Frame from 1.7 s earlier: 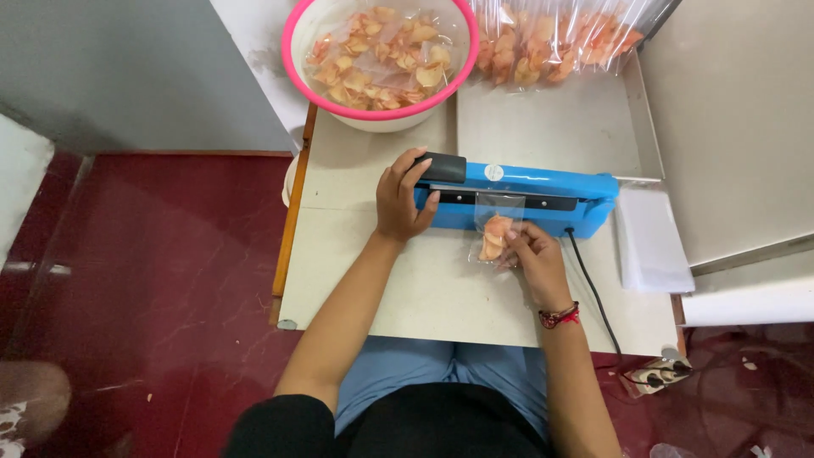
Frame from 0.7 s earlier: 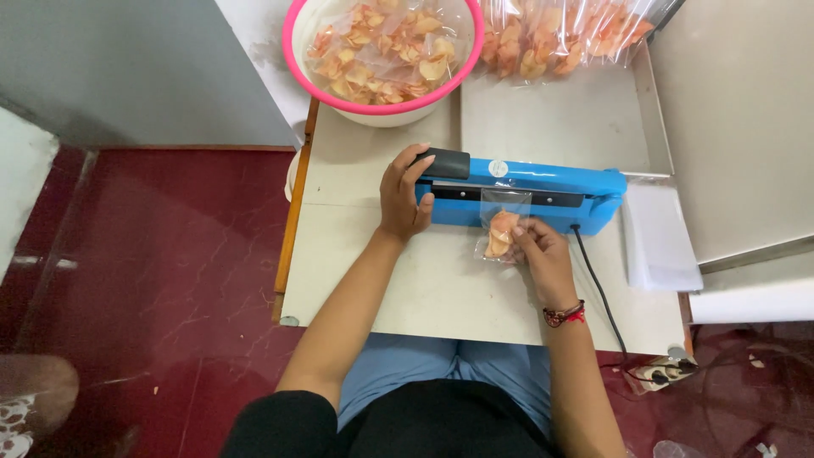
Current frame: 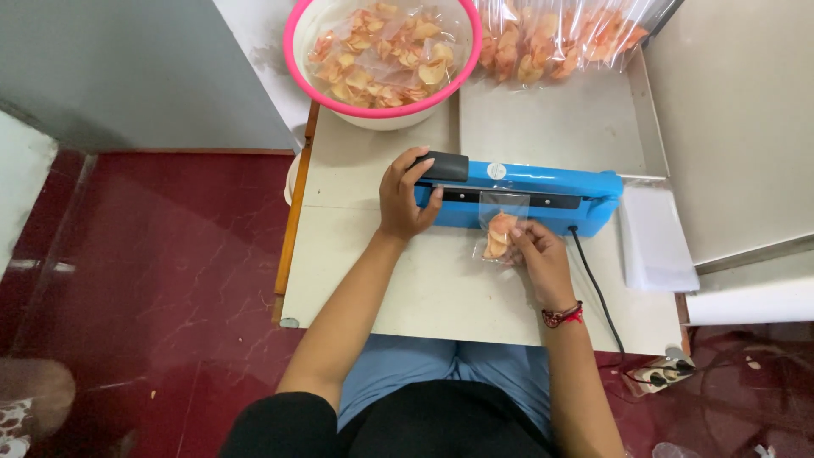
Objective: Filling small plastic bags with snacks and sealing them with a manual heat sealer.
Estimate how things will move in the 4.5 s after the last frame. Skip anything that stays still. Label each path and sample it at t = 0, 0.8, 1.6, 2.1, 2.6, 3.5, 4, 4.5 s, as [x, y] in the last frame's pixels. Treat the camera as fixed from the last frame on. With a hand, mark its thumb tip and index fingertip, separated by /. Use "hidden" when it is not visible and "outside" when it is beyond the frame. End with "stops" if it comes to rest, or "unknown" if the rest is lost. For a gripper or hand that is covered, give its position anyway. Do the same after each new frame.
right hand: [514, 230]/[508, 230] [513, 230]/[506, 230] [504, 236]/[504, 229] [497, 243]/[498, 231] [507, 235]/[505, 230] [515, 236]/[514, 233] stops

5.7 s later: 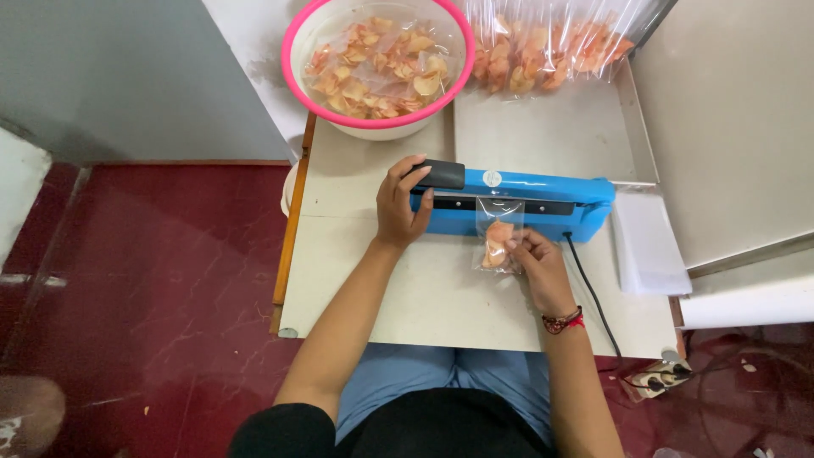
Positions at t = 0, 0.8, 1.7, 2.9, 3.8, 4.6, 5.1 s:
right hand: [510, 243]/[509, 240] [509, 242]/[507, 242] [510, 243]/[508, 241] [510, 243]/[508, 243] [491, 257]/[499, 239] [492, 250]/[501, 250] [493, 249]/[500, 251]

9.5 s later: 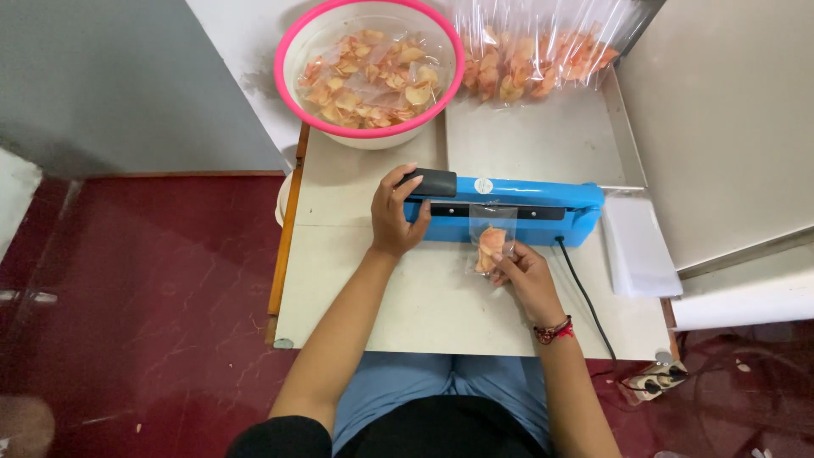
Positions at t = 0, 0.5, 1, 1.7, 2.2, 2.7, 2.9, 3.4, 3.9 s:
small clear bag of chips: [491, 244] [489, 245] [476, 252] [489, 245] stops
right hand: [493, 254]/[496, 258] [490, 257]/[495, 262] [477, 267]/[476, 262] [491, 257]/[496, 263] stops

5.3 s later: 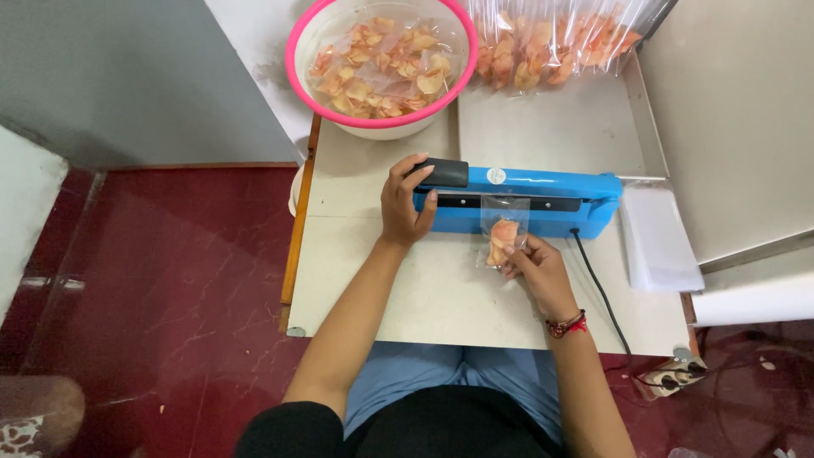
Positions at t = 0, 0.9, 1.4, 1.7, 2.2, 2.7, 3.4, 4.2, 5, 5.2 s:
small clear bag of chips: [504, 237] [503, 236] [502, 236] [503, 237] [491, 245] [491, 238] [500, 246] [508, 254] [501, 258] [509, 255]
left hand: [433, 190]/[432, 170] [428, 183]/[431, 170] [425, 185]/[431, 169] [425, 185]/[431, 170] [444, 190]/[438, 152] [476, 229]/[480, 207] [493, 234]/[491, 232] [502, 236]/[500, 232] [503, 233]/[499, 228] [478, 255]/[481, 209]
right hand: [505, 248]/[508, 251] [505, 247]/[509, 252] [504, 247]/[509, 254] [505, 247]/[507, 252] [488, 258]/[491, 257] [486, 256]/[489, 249] [509, 242]/[511, 226] [524, 237]/[527, 233] [504, 262]/[506, 232] [514, 252]/[515, 229]

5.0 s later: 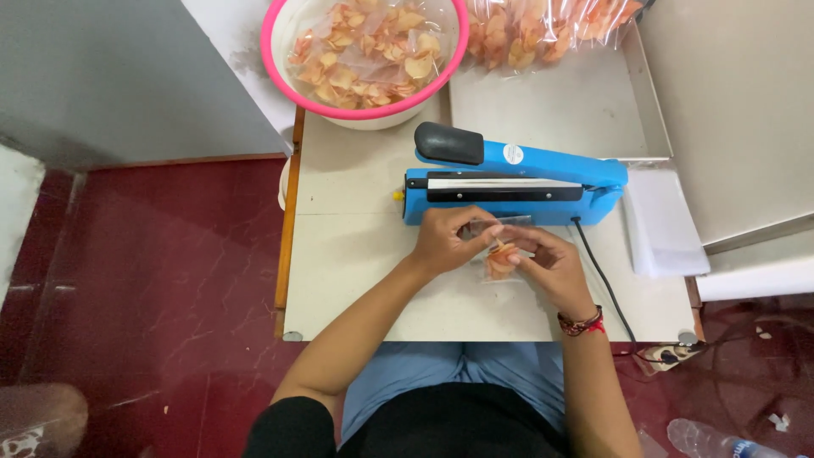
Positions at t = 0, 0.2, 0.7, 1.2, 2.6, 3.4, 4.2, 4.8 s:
small clear bag of chips: [504, 253] [512, 249] [516, 235] [517, 232] stops
left hand: [505, 228]/[501, 223] [480, 254]/[481, 204] [453, 207]/[456, 151] [448, 205]/[445, 164] [441, 200]/[437, 168] [433, 196]/[436, 168] [435, 186]/[434, 167] [436, 184]/[434, 171]
right hand: [507, 256]/[507, 225] [517, 246]/[517, 221] [524, 223]/[521, 208] [529, 219]/[524, 207] stops

